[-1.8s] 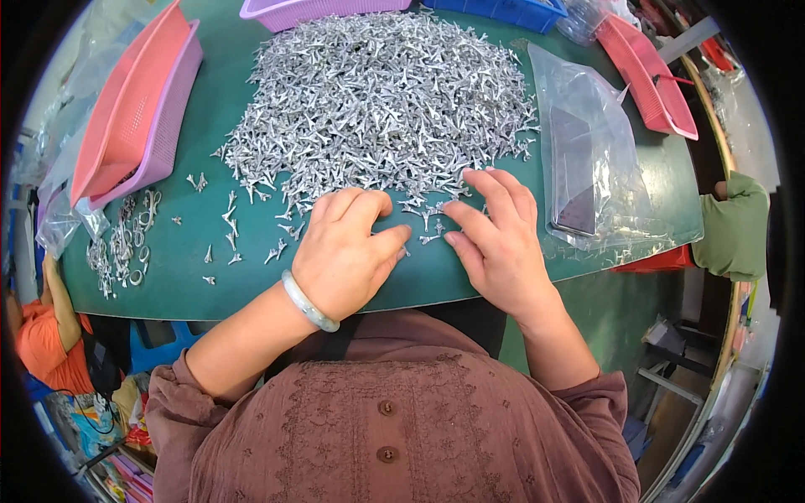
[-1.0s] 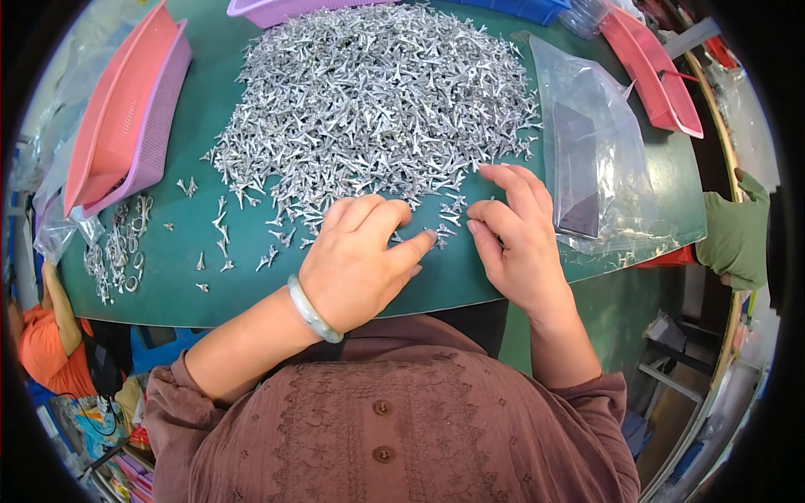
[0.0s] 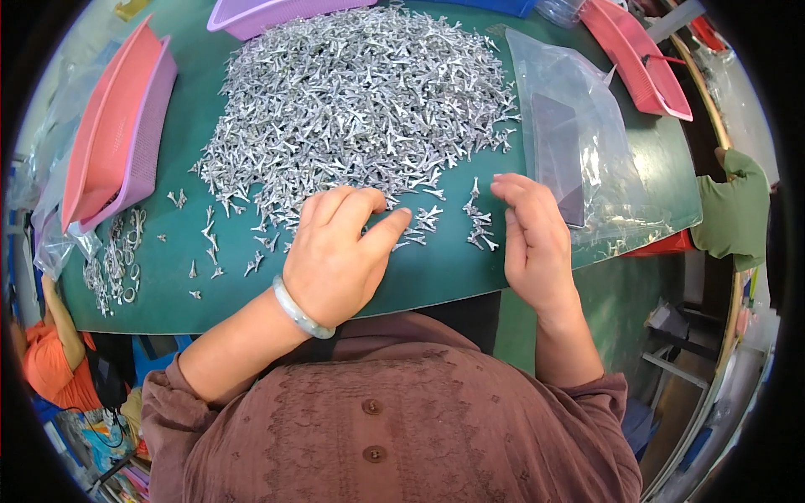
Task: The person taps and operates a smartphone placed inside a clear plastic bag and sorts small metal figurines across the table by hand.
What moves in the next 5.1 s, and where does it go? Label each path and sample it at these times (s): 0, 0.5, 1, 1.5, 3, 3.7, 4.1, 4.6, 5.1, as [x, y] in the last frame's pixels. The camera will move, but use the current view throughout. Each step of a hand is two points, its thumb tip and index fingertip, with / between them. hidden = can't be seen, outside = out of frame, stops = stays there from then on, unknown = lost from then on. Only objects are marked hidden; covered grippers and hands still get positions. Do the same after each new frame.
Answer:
left hand: [382, 241]/[398, 216] [410, 255]/[437, 233] [444, 264]/[465, 249] [447, 264]/[474, 240] [375, 242]/[387, 219] [396, 254]/[413, 230] [390, 258]/[405, 237] [381, 256]/[391, 241] [388, 261]/[395, 245]
right hand: [506, 213]/[497, 192] [493, 257]/[501, 242] [488, 256]/[493, 232] [484, 255]/[489, 226] [455, 230]/[452, 205] [456, 218]/[451, 205] [443, 228]/[431, 213] [443, 239]/[436, 223] [452, 238]/[447, 224]

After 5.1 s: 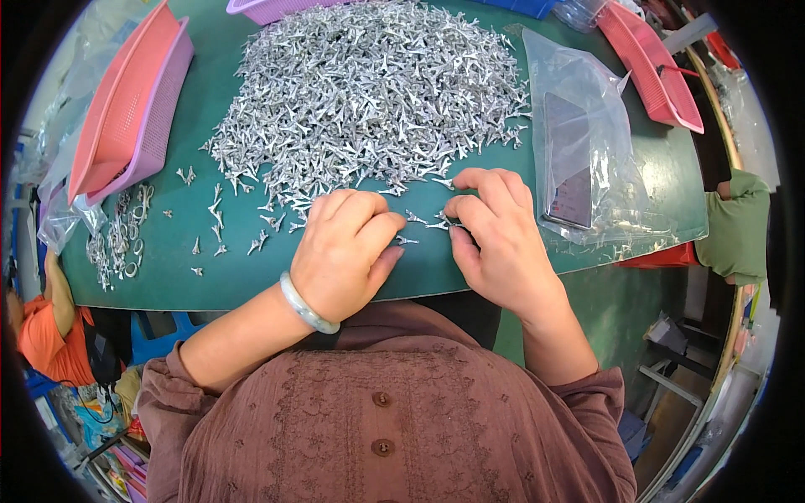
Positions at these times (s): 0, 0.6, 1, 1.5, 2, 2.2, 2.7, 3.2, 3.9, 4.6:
left hand: [392, 249]/[401, 233] [378, 249]/[388, 231] [344, 246]/[357, 221] [356, 247]/[366, 230] [324, 251]/[324, 228] [321, 253]/[320, 235] [337, 263]/[337, 250] [324, 252]/[325, 241] [325, 240]/[328, 228] [334, 251]/[337, 236]
right hand: [458, 229]/[454, 215] [426, 244]/[423, 221] [409, 242]/[395, 220] [390, 249]/[382, 223] [394, 245]/[390, 229] [385, 250]/[386, 232] [398, 248]/[387, 233] [380, 236]/[374, 222] [369, 234]/[360, 227] [381, 244]/[371, 232]

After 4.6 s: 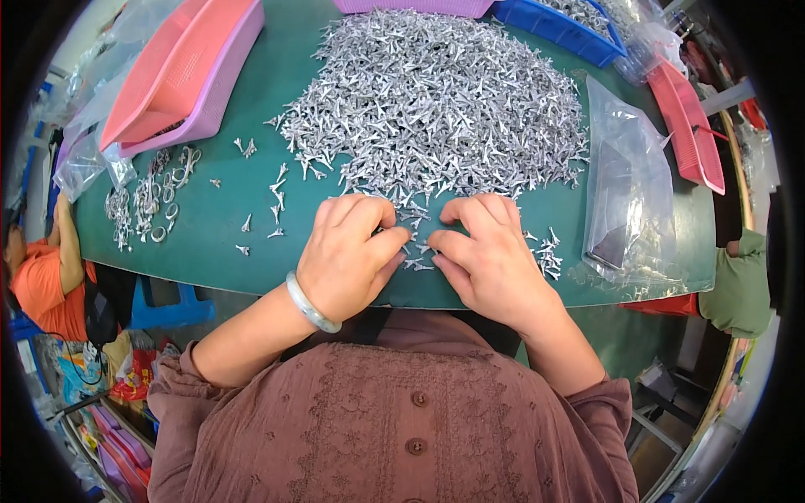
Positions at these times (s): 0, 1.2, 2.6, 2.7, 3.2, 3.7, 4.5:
left hand: [394, 254]/[404, 240] [359, 229]/[374, 211] [367, 240]/[381, 211] [367, 242]/[379, 217] [362, 254]/[364, 223] [367, 257]/[375, 233] [366, 217]/[374, 194]
right hand: [444, 255]/[438, 242] [455, 217]/[433, 202] [443, 235]/[424, 230] [444, 238]/[428, 233] [399, 251]/[392, 237] [416, 243]/[412, 231] [432, 213]/[410, 205]

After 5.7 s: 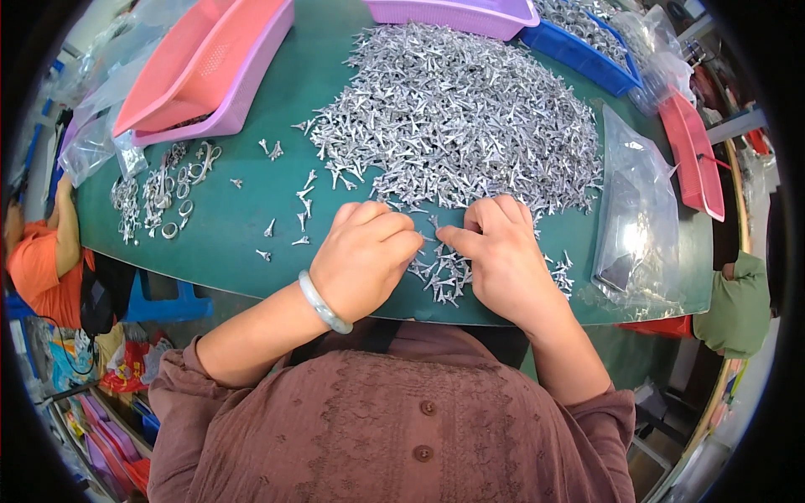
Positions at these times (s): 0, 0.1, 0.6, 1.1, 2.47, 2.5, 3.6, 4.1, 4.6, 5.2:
left hand: [401, 258]/[416, 242] [404, 260]/[419, 244] [398, 234]/[419, 214] [400, 231]/[421, 211] [463, 295]/[482, 243] [466, 294]/[484, 242] [468, 238]/[486, 223] [462, 237]/[481, 226] [466, 240]/[490, 233] [474, 232]/[504, 223]
right hand: [472, 252]/[443, 231] [472, 245]/[443, 224] [506, 243]/[482, 226] [508, 252]/[499, 233] [518, 252]/[501, 240] [519, 254]/[501, 242] [520, 242]/[503, 219] [531, 256]/[512, 240] [536, 248]/[520, 226] [551, 244]/[538, 224]

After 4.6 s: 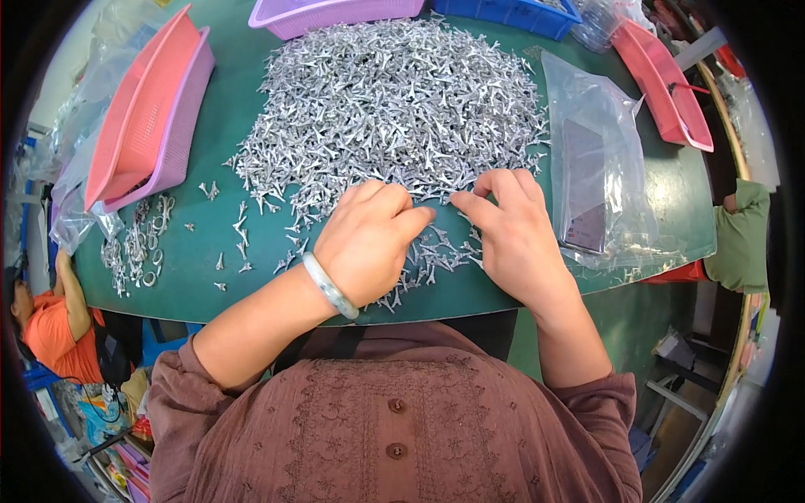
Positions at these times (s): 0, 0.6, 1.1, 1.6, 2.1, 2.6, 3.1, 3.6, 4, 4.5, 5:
small silver Eiffel Tower figurine: hidden hidden hidden hidden hidden hidden hidden hidden hidden [406, 244] [217, 252]
left hand: [400, 233]/[424, 222] [408, 224]/[440, 207] [432, 216]/[436, 204] [436, 210]/[439, 201] [437, 223]/[438, 212] [439, 236]/[451, 217] [439, 233]/[452, 216] [447, 214]/[464, 196] [440, 225]/[456, 214] [394, 262]/[390, 252] [204, 266]/[199, 259]
right hand: [483, 225]/[458, 207] [501, 218]/[478, 200] [495, 218]/[471, 201] [491, 213]/[470, 194] [496, 219]/[474, 202] [497, 220]/[474, 201] [500, 215]/[479, 197] [502, 214]/[485, 193] [484, 206]/[483, 199] [414, 253]/[406, 246] [298, 271]/[283, 258]

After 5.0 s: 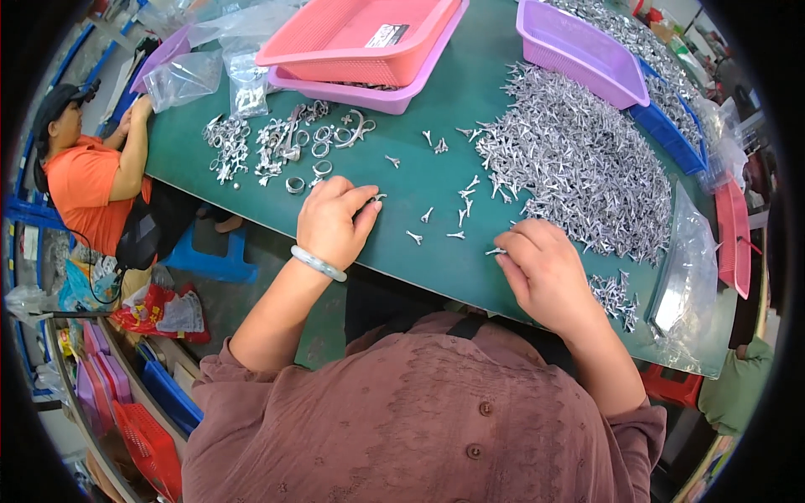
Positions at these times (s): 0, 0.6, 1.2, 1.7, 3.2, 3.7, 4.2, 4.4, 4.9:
small silver Eiffel Tower figurine: [414, 236] [414, 236] [414, 234] [392, 226] stops
small silver Eiffel Tower figurine: [392, 161] [392, 161] [392, 161] [389, 158] [400, 164] [438, 182] stops
small silver Eiffel Tower figurine: [379, 197] [407, 204] [369, 193] [369, 193] [369, 193] [369, 193] [364, 190] [368, 185] [345, 174]
left hand: [376, 205]/[370, 195] [400, 205]/[395, 199] [414, 244]/[402, 229] [387, 163]/[369, 161] [396, 176]/[390, 173] [368, 184]/[371, 168] [353, 190]/[355, 179] [360, 187]/[357, 180] [344, 182]/[340, 159]
right hand: [503, 260]/[501, 244] [509, 283]/[509, 272] [510, 309]/[509, 297] [531, 300]/[531, 290] [542, 316]/[543, 307] [554, 316]/[555, 308] [557, 314]/[560, 304] [562, 320]/[567, 309] [625, 342]/[629, 353]

